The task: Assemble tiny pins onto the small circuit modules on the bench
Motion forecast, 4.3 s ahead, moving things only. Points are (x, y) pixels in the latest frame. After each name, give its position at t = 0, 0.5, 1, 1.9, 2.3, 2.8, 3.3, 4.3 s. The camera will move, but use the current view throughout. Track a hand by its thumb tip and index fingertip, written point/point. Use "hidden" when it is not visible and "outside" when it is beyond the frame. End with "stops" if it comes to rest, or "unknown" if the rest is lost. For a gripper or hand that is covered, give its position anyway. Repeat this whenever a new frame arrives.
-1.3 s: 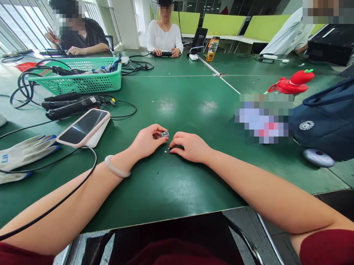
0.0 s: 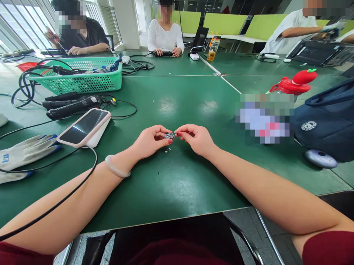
tiny silver-tipped pin: (166, 151) (166, 151) (166, 151) (175, 142) (176, 139) (178, 133) hidden hidden
left hand: (174, 141)/(171, 135) (175, 143)/(172, 137) (171, 134)/(169, 130) (172, 140)/(172, 132) (171, 140)/(172, 132) (173, 141)/(171, 135) (175, 143)/(172, 138) unknown
right hand: (179, 133)/(174, 134) (175, 138)/(172, 139) (176, 136)/(172, 133) (177, 141)/(177, 142) (179, 137)/(178, 139) (183, 132)/(181, 135) (176, 135)/(174, 139) (176, 136)/(174, 139)

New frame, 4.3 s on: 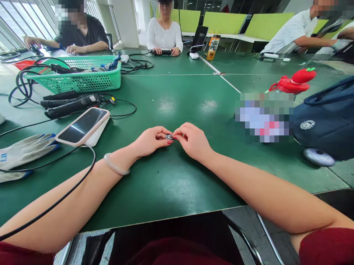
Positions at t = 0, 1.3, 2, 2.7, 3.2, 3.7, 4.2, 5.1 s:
right hand: (175, 135)/(174, 138) (170, 137)/(172, 134) (168, 138)/(172, 137) (166, 141)/(172, 137) (173, 136)/(173, 128) (175, 134)/(175, 126) (178, 133)/(176, 126) (178, 134)/(175, 127)

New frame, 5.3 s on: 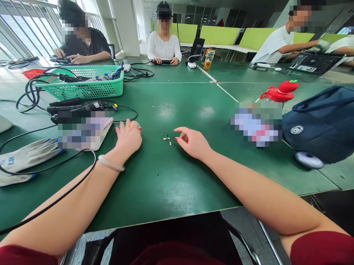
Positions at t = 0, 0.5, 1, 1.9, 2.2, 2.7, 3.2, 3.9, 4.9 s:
small blue circuit module: (162, 138) (167, 144) (169, 147) (165, 141) (165, 140) hidden hidden (167, 139) (169, 141)
left hand: (140, 129)/(140, 129) (167, 144)/(170, 147) (171, 148)/(174, 150) (167, 141)/(169, 145) (165, 141)/(170, 143) (163, 138)/(170, 138) (162, 138)/(169, 135) (166, 143)/(170, 136) (168, 145)/(173, 137)
right hand: (177, 139)/(174, 133) (176, 141)/(173, 137) (187, 132)/(181, 132) (177, 147)/(170, 144) (174, 148)/(175, 152) (177, 142)/(176, 146) (177, 142)/(177, 145) (175, 152)/(175, 154) (176, 143)/(174, 142)

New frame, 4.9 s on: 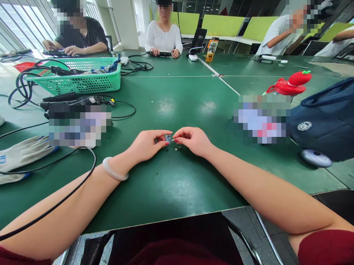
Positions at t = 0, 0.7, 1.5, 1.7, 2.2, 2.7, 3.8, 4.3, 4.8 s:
left hand: (168, 142)/(172, 134) (169, 144)/(175, 134) (167, 144)/(174, 127) (166, 142)/(173, 128) (166, 141)/(166, 136) (167, 143)/(166, 137) (169, 145)/(164, 138) (165, 143)/(164, 137) (170, 147)/(165, 141)
right hand: (175, 140)/(174, 139) (173, 141)/(176, 134) (173, 142)/(172, 134) (173, 139)/(170, 132) (178, 142)/(179, 145) (178, 138)/(178, 142) (174, 140)/(170, 140) (172, 140)/(172, 144) (170, 139)/(169, 142)

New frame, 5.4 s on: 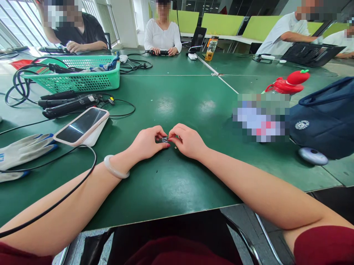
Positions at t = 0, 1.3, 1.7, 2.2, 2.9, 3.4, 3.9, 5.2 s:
right hand: (171, 137)/(168, 140) (172, 136)/(170, 137) (172, 136)/(170, 138) (171, 136)/(170, 137) (177, 144)/(179, 147) (177, 144)/(179, 146) (173, 139)/(172, 142) (171, 139)/(169, 138)

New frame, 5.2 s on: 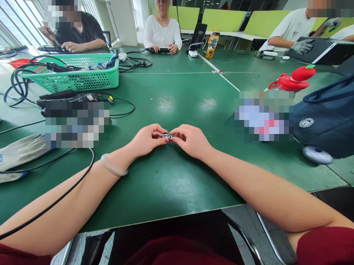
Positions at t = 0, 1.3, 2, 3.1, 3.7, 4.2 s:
left hand: (171, 141)/(167, 134) (170, 135)/(173, 130) (121, 125)/(128, 122) (123, 127)/(127, 124) (136, 122)/(139, 120) (166, 138)/(170, 126)
right hand: (171, 138)/(169, 137) (165, 139)/(172, 139) (174, 133)/(176, 132) (182, 130)/(180, 133) (179, 133)/(177, 135) (178, 132)/(175, 135)

